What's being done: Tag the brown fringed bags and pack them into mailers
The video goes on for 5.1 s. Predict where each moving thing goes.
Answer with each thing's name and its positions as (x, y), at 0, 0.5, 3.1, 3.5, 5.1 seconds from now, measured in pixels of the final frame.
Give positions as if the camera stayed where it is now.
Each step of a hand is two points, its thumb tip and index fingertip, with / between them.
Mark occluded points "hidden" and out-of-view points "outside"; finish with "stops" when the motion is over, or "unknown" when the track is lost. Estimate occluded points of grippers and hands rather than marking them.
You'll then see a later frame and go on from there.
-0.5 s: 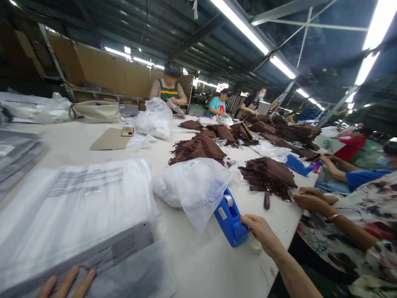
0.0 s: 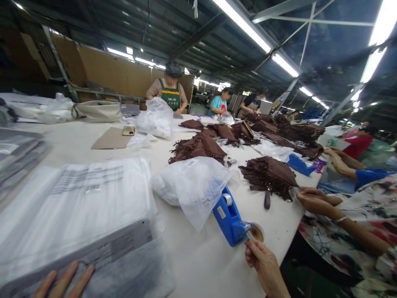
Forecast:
brown bag packed in translucent mailer: hidden outside outside (93, 291) outside
right hand: (249, 240)/(246, 247) (147, 284)/(156, 292) outside outside outside

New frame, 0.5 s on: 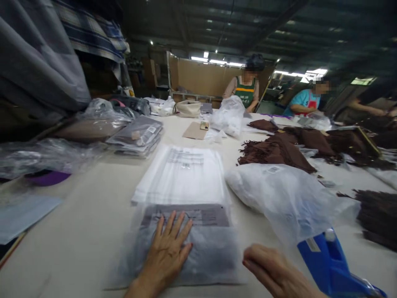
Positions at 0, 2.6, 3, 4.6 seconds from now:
brown bag packed in translucent mailer: (183, 244) (185, 243) (190, 235) (130, 179)
left hand: (188, 240)/(194, 221) (142, 237)/(147, 218) (141, 241)/(146, 219) unknown
right hand: (247, 265)/(251, 277) (187, 256)/(192, 265) (152, 231)/(154, 229) (135, 191)/(134, 190)

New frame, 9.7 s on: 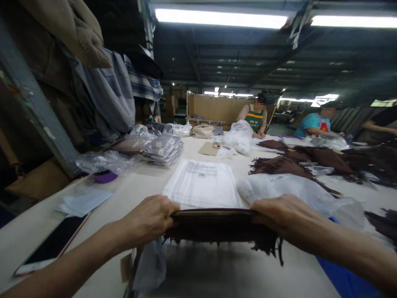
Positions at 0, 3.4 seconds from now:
brown fringed bag: (214, 225) (197, 241)
left hand: (173, 215)/(174, 223) (233, 269)/(225, 231)

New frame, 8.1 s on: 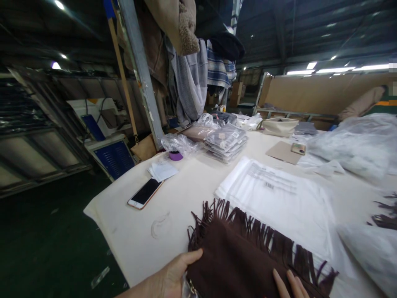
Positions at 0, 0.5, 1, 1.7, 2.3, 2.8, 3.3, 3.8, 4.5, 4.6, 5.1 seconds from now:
brown fringed bag: (248, 261) (245, 256) (258, 269) (259, 265) (266, 241) (259, 268) outside outside outside stops
left hand: (205, 250)/(215, 264) (199, 218)/(217, 220) outside/(248, 253) (226, 219)/(226, 228) (251, 213)/(256, 234) unknown

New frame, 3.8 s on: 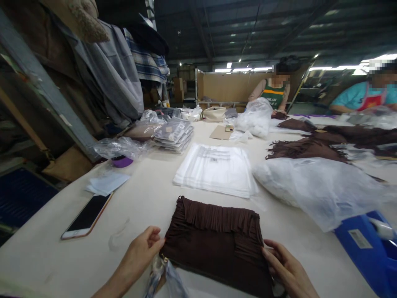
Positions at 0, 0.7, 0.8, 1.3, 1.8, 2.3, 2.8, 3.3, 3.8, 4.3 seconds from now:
left hand: (165, 237)/(162, 234) (158, 286)/(161, 268) (149, 284)/(157, 269) (146, 276)/(156, 288) (150, 285)/(158, 296) (146, 281)/(155, 290) (164, 289)/(164, 296) (164, 293)/outside (178, 267)/(190, 276) (193, 278)/(196, 283)
right hand: (262, 245)/(260, 242) (188, 297)/(180, 283) outside/(182, 292) (185, 291)/(185, 288) unknown

